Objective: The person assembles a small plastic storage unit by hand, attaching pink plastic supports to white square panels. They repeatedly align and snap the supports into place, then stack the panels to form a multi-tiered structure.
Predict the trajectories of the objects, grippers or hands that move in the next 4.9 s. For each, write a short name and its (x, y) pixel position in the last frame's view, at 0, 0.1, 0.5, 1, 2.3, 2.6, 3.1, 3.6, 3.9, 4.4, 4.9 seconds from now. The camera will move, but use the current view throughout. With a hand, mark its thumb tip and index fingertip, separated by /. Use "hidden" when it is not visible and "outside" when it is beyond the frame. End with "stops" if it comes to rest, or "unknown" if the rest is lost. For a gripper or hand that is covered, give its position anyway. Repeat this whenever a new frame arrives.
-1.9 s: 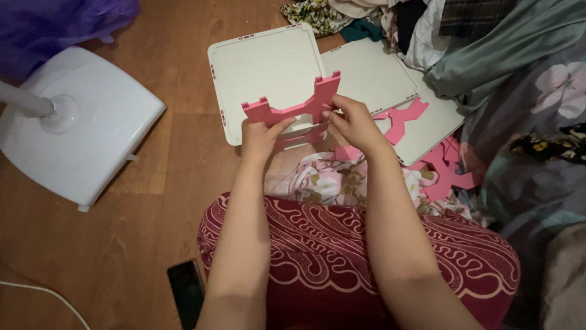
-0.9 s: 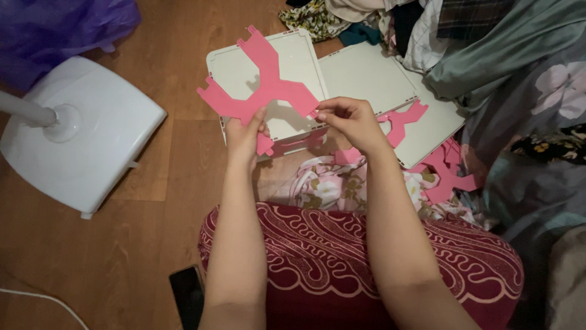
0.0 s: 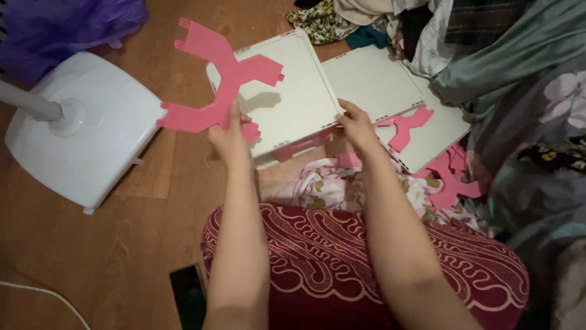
white and pink storage unit: (277, 96) (277, 109) (286, 121) (289, 106) (278, 85) stops
pink X-shaped plastic support: (228, 90) (223, 88) (197, 89) (220, 87) (295, 109) (294, 112) (295, 115) (294, 112) (295, 111) (298, 113) (320, 112)
left hand: (233, 102)/(235, 108) (224, 106)/(227, 108) (193, 108)/(199, 107) (205, 108)/(212, 108) (285, 114)/(282, 128) (285, 119)/(281, 131) (289, 124)/(283, 122) (288, 120)/(283, 122) (289, 121)/(283, 121) (291, 123)/(281, 126) (316, 121)/(311, 120)
right hand: (338, 116)/(336, 103) (342, 111)/(335, 99) (326, 145)/(343, 153) (334, 117)/(346, 96) (325, 118)/(325, 107) (323, 118)/(325, 108) (323, 117)/(327, 108) (324, 115)/(329, 108) (324, 115)/(328, 108) (355, 91)/(334, 84) (417, 82)/(397, 86)

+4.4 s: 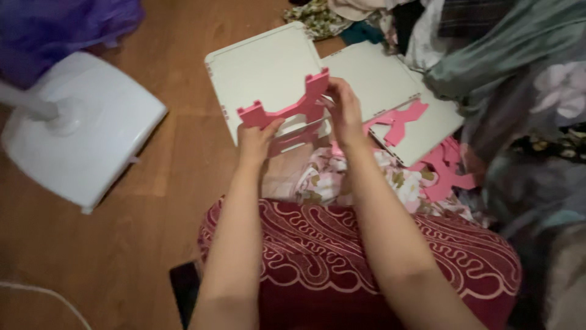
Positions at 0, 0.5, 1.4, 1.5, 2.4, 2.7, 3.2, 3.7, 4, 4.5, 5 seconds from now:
pink X-shaped plastic support: (287, 111) (329, 103) (364, 144) (367, 143) (313, 143) stops
pink X-shaped plastic support: (396, 118) (396, 118) (432, 105) (437, 97) (302, 59) (287, 94) (282, 102) (284, 110) (287, 112) (293, 115) (292, 118)
left hand: (280, 120)/(271, 124) (305, 118)/(300, 117) (343, 158)/(325, 142) (346, 157)/(330, 142) (273, 104)/(269, 85) (266, 118)/(260, 107) (265, 123)/(259, 107) (267, 130)/(261, 112) (284, 125)/(281, 130) stops
right hand: (342, 88)/(322, 81) (404, 78)/(385, 82) (422, 111)/(434, 121) (439, 105)/(444, 108) (340, 84)/(337, 81) (319, 105)/(315, 92) (320, 105)/(315, 95) (319, 110)/(317, 103) (319, 112)/(320, 107) (334, 76)/(316, 99) (331, 81)/(319, 95)

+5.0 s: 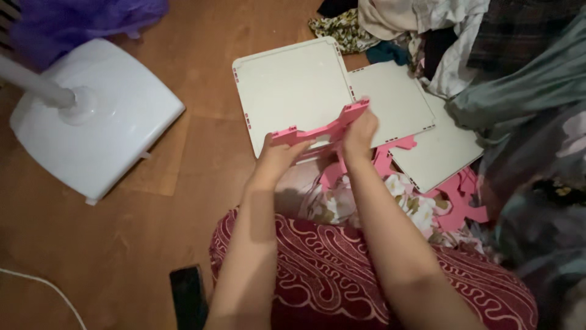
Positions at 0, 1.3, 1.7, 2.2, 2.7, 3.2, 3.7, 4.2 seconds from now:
pink X-shaped plastic support: (318, 133) (321, 131) (323, 142) (318, 119) (316, 116) (315, 119) stops
left hand: (312, 142)/(309, 141) (307, 151)/(305, 130) (266, 135)/(260, 120) (282, 118)/(286, 114) (300, 134)/(299, 125) (299, 136)/(296, 126) (305, 135)/(299, 122) (307, 130)/(298, 141)
right hand: (363, 100)/(349, 112) (429, 111)/(414, 126) (355, 137)/(371, 117) (341, 137)/(345, 120) (347, 125)/(349, 114) (348, 131)/(350, 125) (346, 131)/(348, 119) (359, 121)/(369, 102)

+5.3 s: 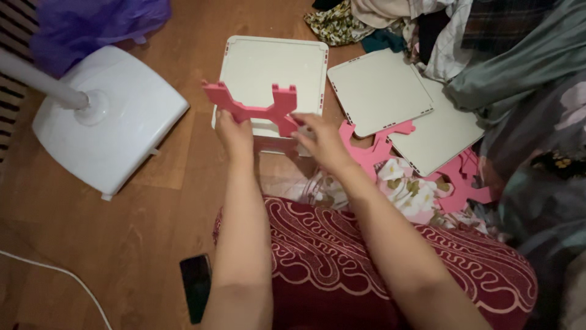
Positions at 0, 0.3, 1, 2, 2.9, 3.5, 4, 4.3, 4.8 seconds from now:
white and pink storage unit: (272, 87) (272, 87) (272, 87) (272, 87) (272, 87) (272, 87) (277, 82) (276, 88) (280, 77)
pink X-shaped plastic support: (256, 112) (255, 113) (251, 115) (255, 115) (253, 113) (259, 110) (303, 54) (372, 35) (394, 59)
left hand: (244, 111)/(236, 105) (251, 121)/(224, 122) (292, 120)/(282, 124) (294, 123)/(284, 125) (290, 120)/(279, 115) (262, 132)/(256, 130) (265, 116)/(269, 116) (274, 97)/(273, 92) (303, 51)/(260, 39)
right hand: (295, 136)/(296, 115) (294, 131)/(293, 120) (312, 126)/(318, 116) (308, 126)/(300, 131) (295, 137)/(297, 123) (294, 131)/(296, 122) (312, 102)/(313, 99) (367, 87)/(361, 87) (390, 96)/(386, 99)

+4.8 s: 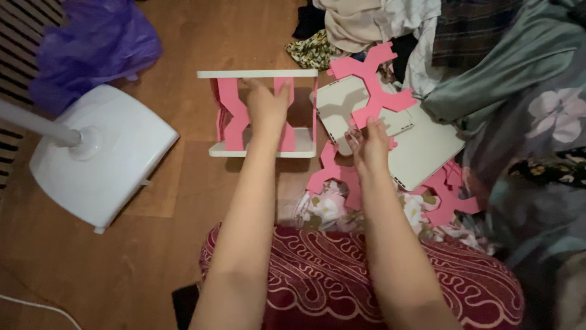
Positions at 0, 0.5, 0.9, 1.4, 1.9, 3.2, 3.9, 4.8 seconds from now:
white and pink storage unit: (263, 110) (267, 79) (263, 87) (281, 98) (277, 113) (277, 112) (280, 108) (282, 110)
pink X-shaped plastic support: (373, 84) (373, 82) (376, 79) (378, 61) (369, 73) (352, 78) (335, 80) (292, 100)
left hand: (286, 82)/(246, 73) (282, 125)/(278, 90) (266, 92)/(265, 74) (224, 103)/(227, 100) (225, 121)/(226, 119) (248, 154)/(240, 150) (248, 150)/(243, 142) (259, 159)/(255, 158)
right hand: (372, 118)/(369, 121) (371, 117)/(368, 125) (372, 116)/(367, 122) (378, 108)/(373, 107) (373, 113)/(369, 117) (360, 116)/(357, 118) (343, 122)/(339, 120) (302, 139)/(302, 134)

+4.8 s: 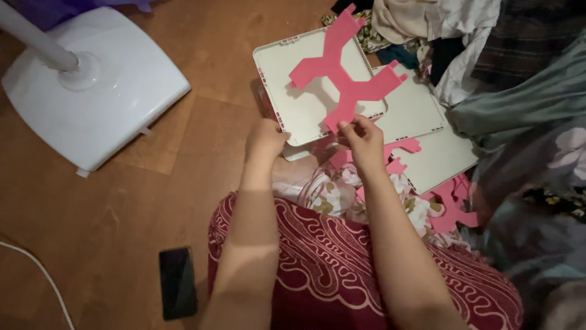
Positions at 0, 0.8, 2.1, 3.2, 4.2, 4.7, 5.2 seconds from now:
white and pink storage unit: (316, 87) (316, 79) (316, 79) (316, 79) (302, 79) stops
pink X-shaped plastic support: (341, 79) (345, 81) (482, 145) (400, 92) stops
pink X-shaped plastic support: (396, 148) (396, 148) (396, 148) (396, 148) (400, 148) (440, 142) (472, 138)
left hand: (289, 134)/(283, 132) (287, 105)/(279, 94) (360, 143)/(363, 127) (341, 132)/(339, 131) (363, 128)/(358, 127) stops
right hand: (343, 123)/(342, 118) (379, 111)/(370, 114) (468, 165)/(472, 164) (416, 160)/(426, 165) (425, 141)/(413, 141) (456, 139)/(457, 141) (504, 140)/(498, 139)

